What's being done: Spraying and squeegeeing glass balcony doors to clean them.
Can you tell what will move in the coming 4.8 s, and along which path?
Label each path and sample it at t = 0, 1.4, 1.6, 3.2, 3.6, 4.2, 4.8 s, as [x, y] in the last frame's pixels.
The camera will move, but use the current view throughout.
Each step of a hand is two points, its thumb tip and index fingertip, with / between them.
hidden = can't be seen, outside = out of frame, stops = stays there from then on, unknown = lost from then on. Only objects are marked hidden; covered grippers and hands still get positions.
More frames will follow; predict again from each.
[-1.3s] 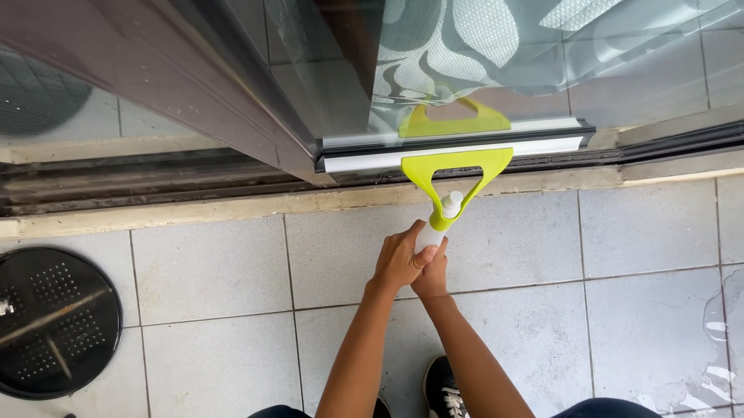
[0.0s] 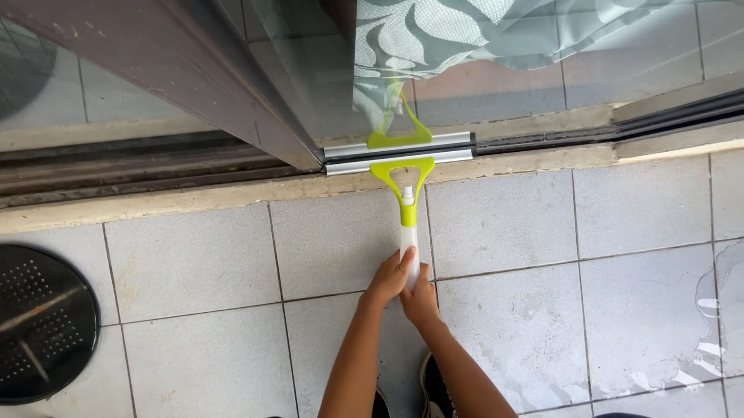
green and white spray squeegee: [408, 214] [396, 217] [392, 217] [560, 356] hidden hidden hidden
left hand: [412, 250]/[408, 251] [407, 258]/[399, 261] [404, 258]/[400, 266] outside unknown
right hand: [399, 279]/[414, 270] [382, 283]/[399, 273] [384, 288]/[399, 277] outside/[473, 411] unknown

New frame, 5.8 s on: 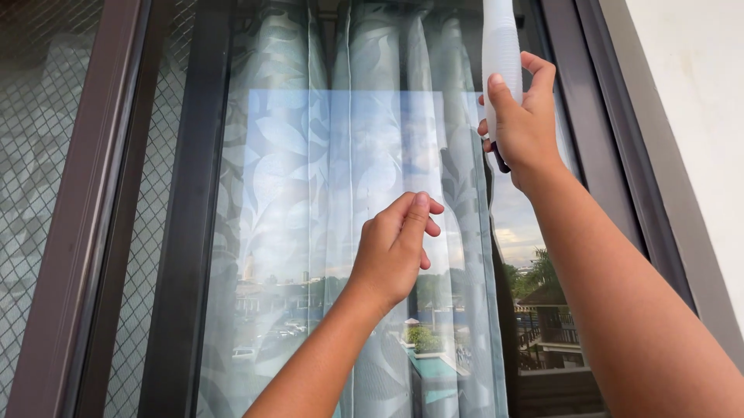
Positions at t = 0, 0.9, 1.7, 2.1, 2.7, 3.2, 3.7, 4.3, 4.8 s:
green and white spray squeegee: [500, 41] [467, 38] [462, 58] [463, 86] [481, 112] [478, 119] [487, 151] [478, 170] [475, 207]
left hand: [423, 194]/[441, 215] [417, 189]/[437, 209] [423, 194]/[445, 216] [407, 191]/[437, 213] [404, 239]/[437, 262] [424, 259]/[457, 283] [462, 256]/[474, 266] [490, 239]/[478, 241] [507, 279]/[487, 274]
right hand: [492, 77]/[514, 61] [467, 44]/[485, 33] [467, 51]/[466, 39] [462, 58]/[467, 87] [478, 89]/[482, 109] [476, 143]/[497, 104] [481, 182]/[506, 134] [484, 263]/[513, 207] [487, 362]/[521, 288]

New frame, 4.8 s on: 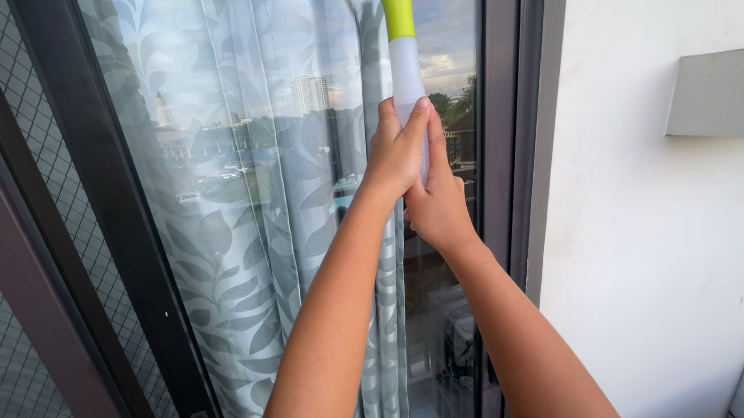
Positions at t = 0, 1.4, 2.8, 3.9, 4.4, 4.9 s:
green and white spray squeegee: [400, 26] [396, 290] outside outside outside outside
left hand: [424, 100]/[406, 100] [420, 353]/[412, 351] outside outside outside outside
right hand: [405, 169]/[435, 107] [409, 416]/[431, 357] outside outside outside outside

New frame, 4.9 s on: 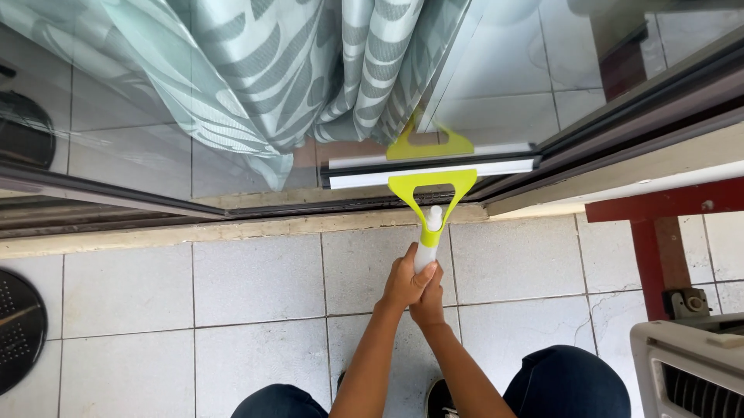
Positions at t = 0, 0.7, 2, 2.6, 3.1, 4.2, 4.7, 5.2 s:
green and white spray squeegee: [431, 233] [421, 241] [399, 259] [356, 184] [336, 145] [356, 230] [350, 273] [410, 286]
left hand: [435, 264]/[429, 251] [426, 260]/[423, 255] [419, 300]/[412, 298] [337, 269]/[316, 229] [310, 223]/[293, 194] [370, 268]/[362, 270] [366, 313]/[362, 308] [433, 335]/[415, 288]
right hand: [405, 277]/[429, 258] [408, 280]/[426, 265] [396, 321]/[411, 306] [323, 282]/[345, 251] [296, 260]/[315, 235] [346, 284]/[353, 282] unknown

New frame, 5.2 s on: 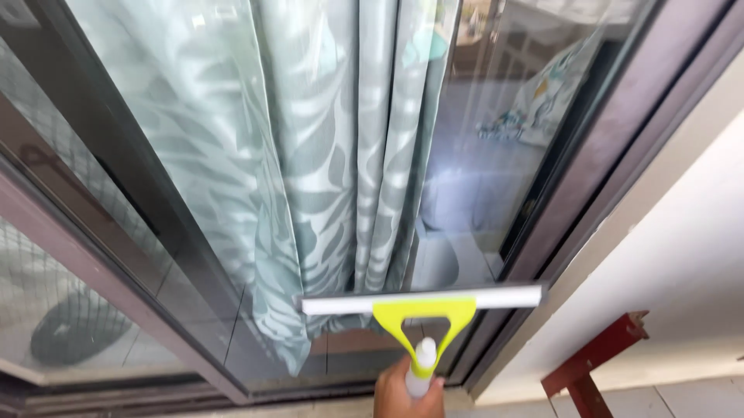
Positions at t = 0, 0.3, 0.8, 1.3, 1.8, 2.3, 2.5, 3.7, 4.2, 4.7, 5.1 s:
green and white spray squeegee: [423, 363] [436, 184] [422, 187] [405, 272] [387, 337] [391, 381] [391, 386] hidden hidden [416, 325] outside
left hand: [436, 383]/[425, 363] [457, 256]/[429, 220] [438, 258]/[414, 231] [424, 319]/[406, 293] [403, 367]/[392, 344] [402, 401]/[393, 392] [404, 408]/[394, 400] unknown
right hand: [402, 396]/[416, 366] [400, 261]/[413, 240] [385, 272]/[386, 267] [387, 330]/[386, 327] [374, 379]/[377, 372] outside outside unknown

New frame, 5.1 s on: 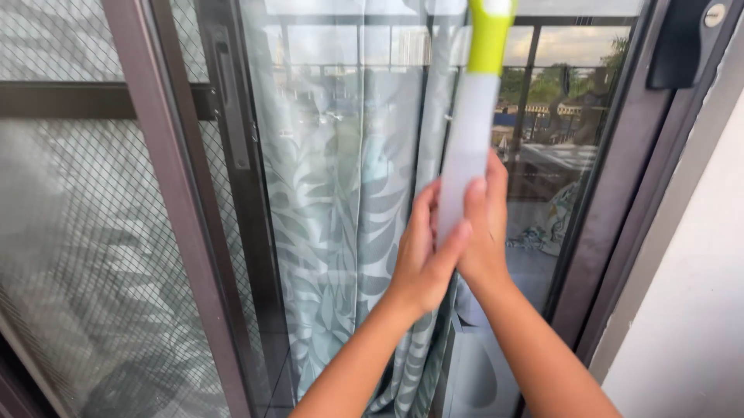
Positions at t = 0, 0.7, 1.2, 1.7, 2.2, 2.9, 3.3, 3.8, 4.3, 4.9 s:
green and white spray squeegee: [486, 52] [410, 49] [403, 139] [407, 155] [417, 238] [474, 225] [464, 327] [514, 209] [483, 278] [470, 377]
left hand: [463, 224]/[440, 182] [372, 179]/[395, 198] [378, 248]/[402, 253] [380, 270]/[408, 290] [398, 351]/[427, 381] [446, 337]/[472, 348] outside [486, 330]/[504, 336] [465, 364]/[482, 365] outside
right hand: [473, 185]/[480, 153] [394, 154]/[395, 145] [394, 231]/[393, 224] [405, 179]/[417, 166] [405, 245]/[405, 254] [461, 229]/[456, 239] [452, 326]/[447, 328] [505, 218]/[494, 229] [479, 274]/[470, 282] [465, 369]/[458, 379]

